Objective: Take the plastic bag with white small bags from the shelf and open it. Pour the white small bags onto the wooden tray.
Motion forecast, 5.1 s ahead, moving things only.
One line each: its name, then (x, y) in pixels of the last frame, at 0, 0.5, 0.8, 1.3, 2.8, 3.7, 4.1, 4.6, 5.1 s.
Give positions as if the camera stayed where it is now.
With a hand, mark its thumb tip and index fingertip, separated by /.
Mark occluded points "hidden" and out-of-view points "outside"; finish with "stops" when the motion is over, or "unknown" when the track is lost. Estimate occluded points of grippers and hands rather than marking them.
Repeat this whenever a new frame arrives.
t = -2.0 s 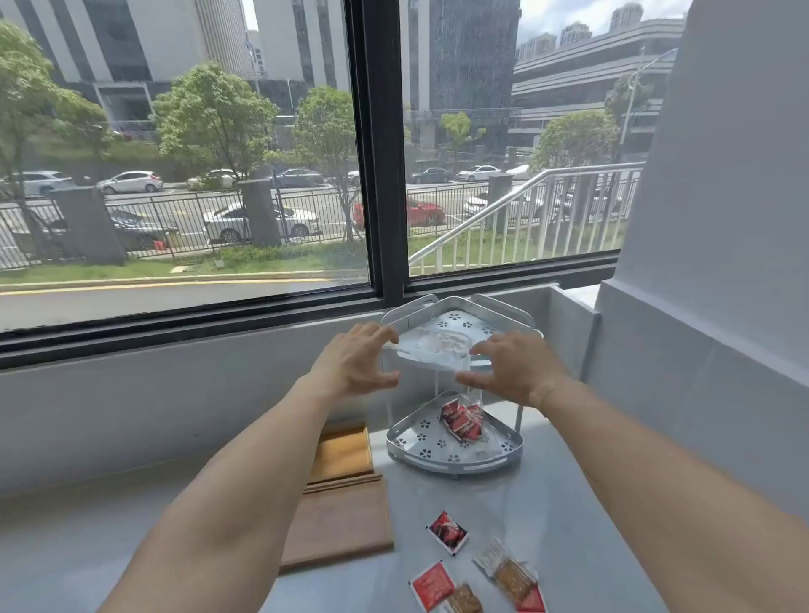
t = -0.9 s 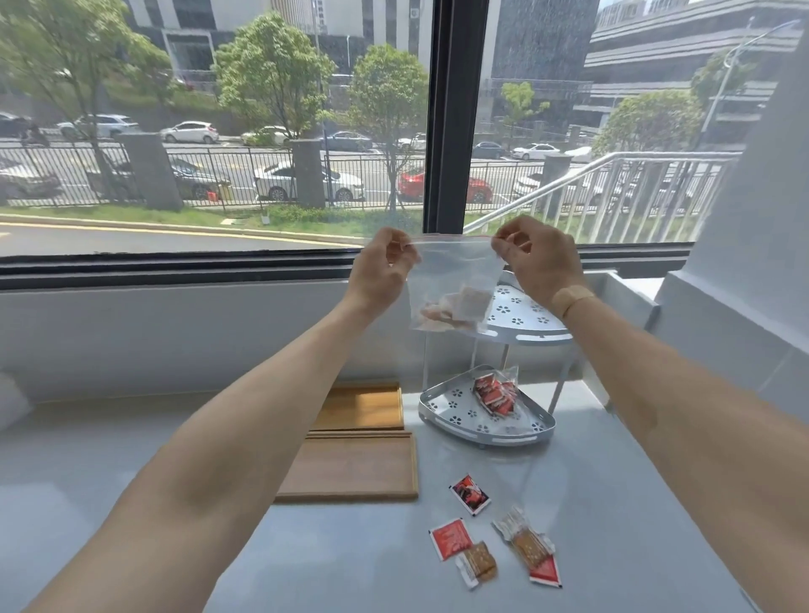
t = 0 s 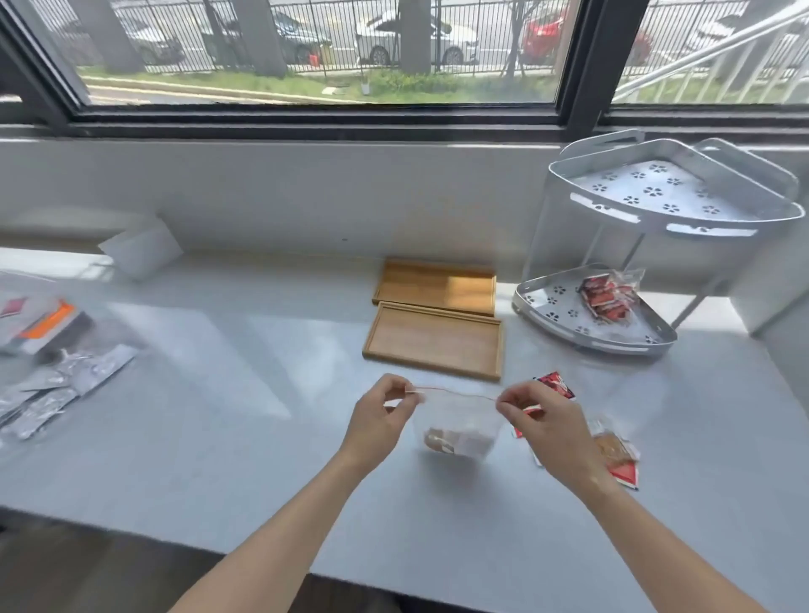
clear zip bag for white sachets: (455, 423) (452, 431) (445, 419) (441, 415) (461, 430) (430, 414) (431, 369) (429, 296) (416, 268)
bunch of white sachets: (456, 442) (453, 446) (451, 435) (448, 421) (459, 443) (429, 441) (430, 400) (415, 316) (402, 276)
left hand: (416, 395)/(413, 395) (428, 398)/(428, 392) (463, 407)/(452, 431) (452, 429)/(455, 447) (418, 412)/(404, 422) (408, 396)/(412, 408) (416, 402)/(431, 407) (389, 315)/(396, 317) (378, 256)/(382, 262)
right hand: (501, 408)/(502, 410) (480, 437)/(478, 435) (467, 444)/(468, 437) (448, 450)/(455, 433) (509, 416)/(525, 426) (437, 389)/(429, 385) (433, 338)/(430, 339) (467, 266)/(472, 273) (458, 268)/(460, 275)

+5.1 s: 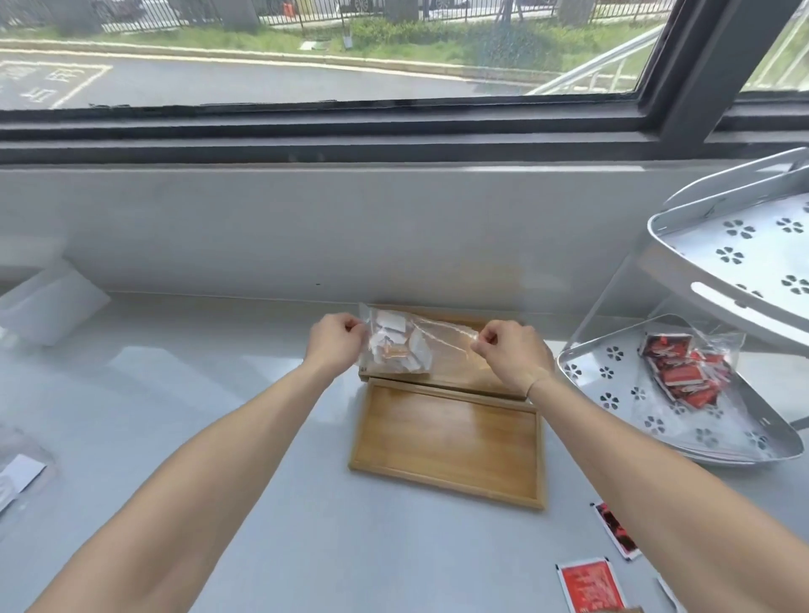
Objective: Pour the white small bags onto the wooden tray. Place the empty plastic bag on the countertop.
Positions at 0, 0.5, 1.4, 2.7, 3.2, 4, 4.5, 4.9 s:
clear zip bag for white sachets: (417, 344) (426, 321) (394, 307) (511, 469) outside outside outside outside
bunch of white sachets: (397, 345) (435, 326) (419, 342) stops
left hand: (362, 324)/(368, 337) (384, 273)/(387, 281) (356, 239)/(360, 247) (431, 478)/(436, 476) outside outside outside outside
right hand: (477, 340)/(480, 349) (479, 343)/(479, 349) (436, 335)/(435, 345) (615, 511)/(617, 506) outside outside outside outside

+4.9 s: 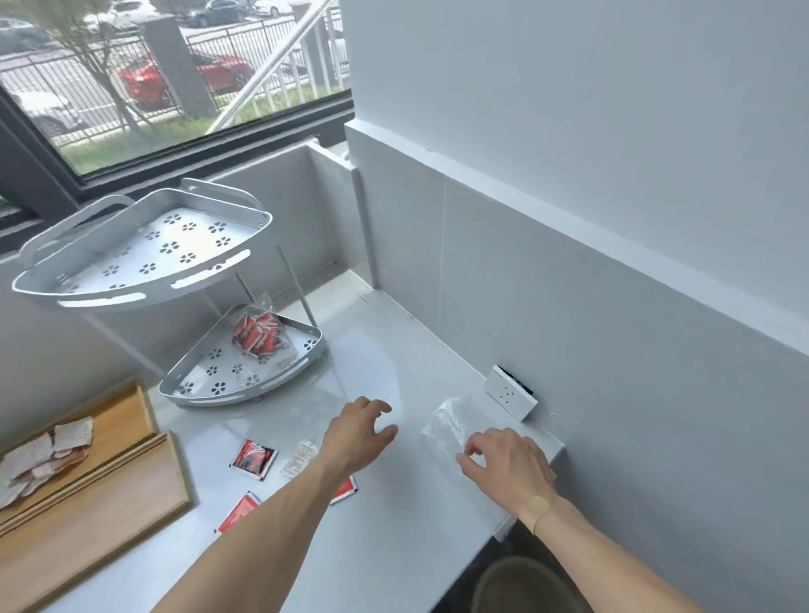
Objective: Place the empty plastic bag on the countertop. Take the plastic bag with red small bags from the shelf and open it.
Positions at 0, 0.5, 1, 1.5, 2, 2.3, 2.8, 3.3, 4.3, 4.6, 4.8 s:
clear zip bag for red sachets: (262, 335) (262, 335) (262, 335) (264, 346) (252, 343) (242, 368) (175, 443) outside outside outside outside
bunch of red sachets: (258, 332) (258, 332) (258, 332) (258, 332) (250, 341) (245, 371) (183, 459) outside outside outside outside
left hand: (393, 423)/(388, 407) (264, 432)/(257, 419) (236, 390)/(234, 380) (253, 383)/(249, 374) (218, 358)/(229, 362) (190, 366)/(202, 365) (87, 430)/(100, 427) outside outside outside outside
right hand: (460, 447)/(468, 451) (333, 405)/(338, 394) (290, 356)/(281, 350) (296, 340)/(294, 347) (270, 335)/(270, 336) (243, 345)/(244, 350) (161, 404)/(169, 404) outside outside outside outside

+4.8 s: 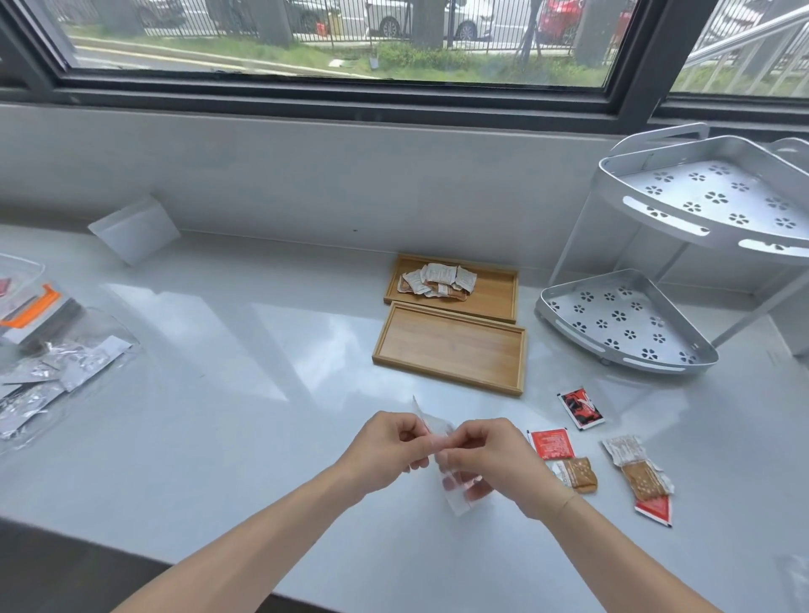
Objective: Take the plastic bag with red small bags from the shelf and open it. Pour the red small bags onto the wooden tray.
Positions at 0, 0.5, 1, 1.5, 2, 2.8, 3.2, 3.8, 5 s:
clear zip bag for red sachets: (453, 461) (451, 456) (457, 443) (454, 432) (449, 436) (431, 355) (438, 331) (446, 318) (405, 289)
bunch of red sachets: (461, 483) (464, 478) (455, 451) (452, 438) (452, 452) (403, 369) (414, 336) (440, 335) (434, 334)
left hand: (445, 439)/(430, 452) (438, 431)/(428, 444) (407, 423)/(396, 428) (428, 402)/(413, 416) (418, 389)/(416, 409) (385, 363)/(391, 369) (390, 316)/(395, 323) (405, 284)/(406, 297) (377, 240)/(382, 250)
right hand: (440, 461)/(445, 460) (451, 441)/(472, 459) (515, 425)/(540, 430) (447, 415)/(463, 406) (452, 386)/(445, 389) (481, 325)/(480, 327) (489, 333)/(490, 331) (486, 346)/(485, 342) (444, 322)/(448, 320)

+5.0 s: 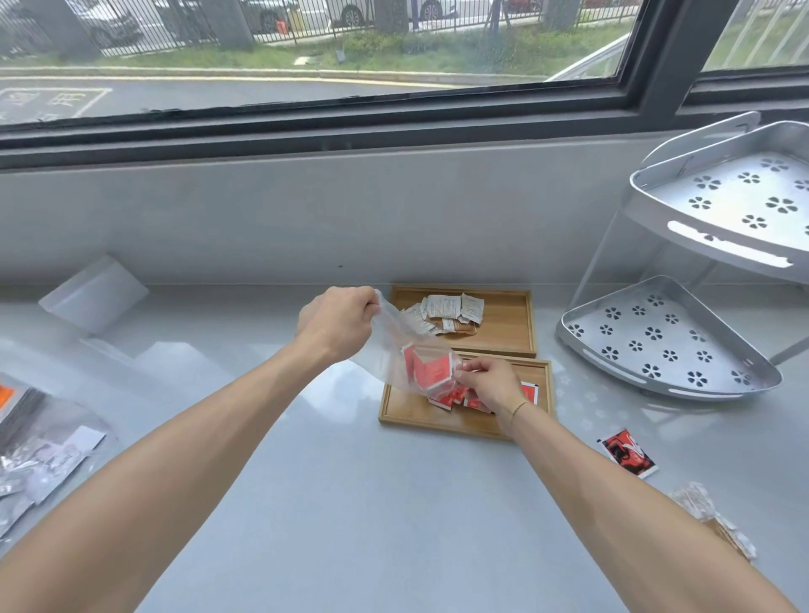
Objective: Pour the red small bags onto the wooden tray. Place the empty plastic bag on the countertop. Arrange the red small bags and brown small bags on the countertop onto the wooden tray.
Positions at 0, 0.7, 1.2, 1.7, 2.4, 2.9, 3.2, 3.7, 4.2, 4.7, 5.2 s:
clear zip bag for red sachets: (407, 348) (408, 343) (406, 347) (514, 426) outside outside outside outside stops
bunch of red sachets: (445, 382) (457, 385) (471, 386) stops
left hand: (366, 296)/(374, 306) (363, 291)/(366, 304) (351, 299)/(355, 312) (438, 383)/(444, 383) (758, 526)/(789, 549) outside outside (679, 520)/(681, 520) (563, 508)/(561, 480) (607, 514)/(592, 468) (606, 512)/(596, 481)
right hand: (456, 373)/(461, 370) (462, 359)/(466, 359) (466, 362)/(468, 360) (593, 415)/(596, 415) outside outside outside outside (703, 586)/(708, 569) (648, 468)/(656, 449) (625, 459)/(626, 437)

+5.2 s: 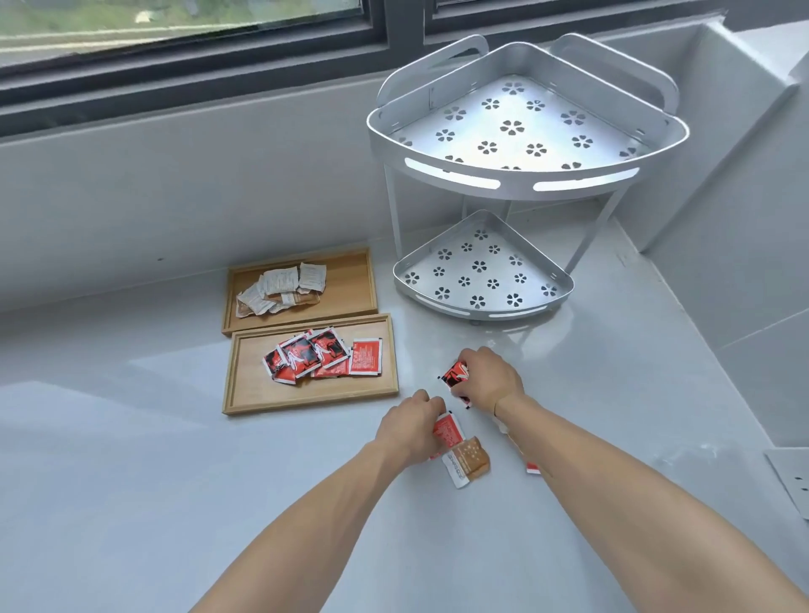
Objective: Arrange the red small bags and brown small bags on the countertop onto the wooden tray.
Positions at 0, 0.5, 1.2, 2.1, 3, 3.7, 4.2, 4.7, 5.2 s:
red and black sachet: (456, 375) (543, 442) (537, 445) (468, 396) (297, 372) stops
red sachet: (446, 432) (443, 425) (436, 436) (398, 424) (260, 384) (262, 387) (254, 387) stops
red sachet: (532, 468) (532, 468) (523, 440) (462, 415) (285, 387) (278, 388) hidden hidden hidden
left hand: (444, 438)/(437, 413) (432, 430)/(435, 418) (428, 438)/(429, 424) (386, 428)/(388, 410) (238, 382)/(253, 374) (241, 393)/(247, 365) (328, 432)/(328, 408) (447, 472)/(434, 440) (477, 476)/(456, 437)
right hand: (458, 387)/(461, 367) (561, 457)/(542, 447) (551, 440)/(515, 413) (468, 410)/(462, 392) (298, 375)/(287, 367) (290, 387)/(293, 357) (386, 418)/(398, 409) (513, 451)/(520, 450) (533, 404)/(500, 378)

